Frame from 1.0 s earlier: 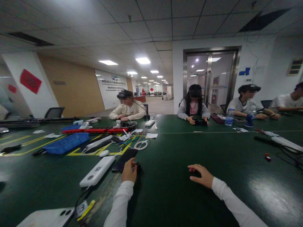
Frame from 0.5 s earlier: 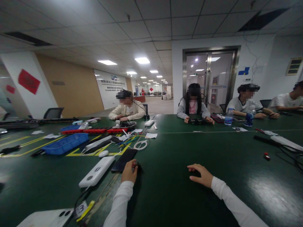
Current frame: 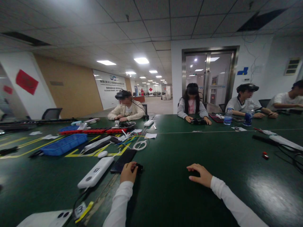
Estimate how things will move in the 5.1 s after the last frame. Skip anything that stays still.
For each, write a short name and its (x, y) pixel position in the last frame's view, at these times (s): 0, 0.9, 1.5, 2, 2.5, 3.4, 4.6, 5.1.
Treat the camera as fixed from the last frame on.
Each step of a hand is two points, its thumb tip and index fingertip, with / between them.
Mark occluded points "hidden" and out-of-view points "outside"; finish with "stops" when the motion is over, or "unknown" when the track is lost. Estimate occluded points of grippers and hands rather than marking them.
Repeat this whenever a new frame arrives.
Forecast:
small black battery-like block: (135, 167) (169, 166) (179, 161) (185, 166) (162, 162) (136, 163) (168, 167) (185, 168)
left hand: (137, 167)/(137, 164) (170, 168)/(171, 162) (181, 163)/(178, 156) (185, 168)/(186, 160) (161, 164)/(162, 156) (136, 165)/(134, 158) (167, 168)/(170, 162) (186, 170)/(186, 160)
right hand: (191, 178)/(188, 169) (190, 179)/(187, 165) stops

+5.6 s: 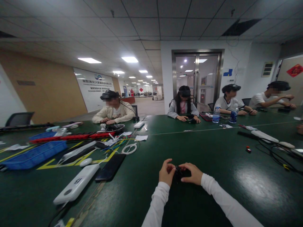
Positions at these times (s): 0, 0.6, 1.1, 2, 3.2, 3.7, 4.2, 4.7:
small black battery-like block: (173, 168) (175, 170) (173, 169) (167, 161) (115, 176) (115, 177) (118, 178) (157, 170)
left hand: (174, 168)/(172, 160) (176, 173)/(177, 164) (175, 171)/(175, 165) (169, 164)/(165, 157) (116, 177)/(114, 170) (118, 176)/(117, 172) (119, 177)/(120, 173) (158, 172)/(159, 163)

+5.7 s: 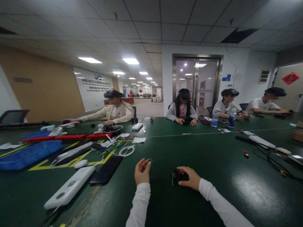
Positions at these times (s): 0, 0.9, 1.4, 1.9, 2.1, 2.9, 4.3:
small black battery-like block: (148, 161) (147, 170) (120, 174) (123, 174) (124, 174) (176, 173) (176, 174)
left hand: (150, 161)/(145, 159) (146, 173)/(148, 164) (121, 175)/(120, 168) (124, 175)/(123, 168) (124, 176)/(124, 170) (175, 177)/(177, 168) (174, 177)/(179, 168)

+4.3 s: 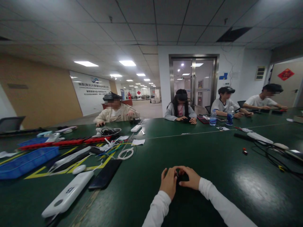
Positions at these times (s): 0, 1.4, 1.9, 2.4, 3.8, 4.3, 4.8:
small black battery-like block: (176, 175) (118, 179) (118, 180) (117, 179) (117, 180) (119, 180) (132, 179)
left hand: (174, 178)/(179, 169) (119, 179)/(116, 172) (120, 178)/(116, 172) (120, 177)/(116, 173) (119, 179)/(117, 174) (122, 179)/(120, 174) (134, 180)/(134, 174)
right hand: (181, 185)/(177, 168) (182, 186)/(178, 173) (182, 186)/(178, 175) (182, 186)/(178, 176) stops

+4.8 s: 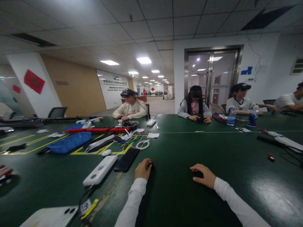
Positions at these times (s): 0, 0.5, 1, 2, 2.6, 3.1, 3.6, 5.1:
small black battery-like block: (149, 165) (188, 172) (187, 172) (172, 160) (176, 165) (134, 163) (133, 164) (136, 165)
left hand: (150, 166)/(150, 161) (189, 177)/(191, 168) (188, 176)/(191, 167) (174, 162)/(169, 158) (176, 169)/(178, 159) (136, 164)/(133, 156) (134, 165)/(132, 157) (136, 165)/(136, 162)

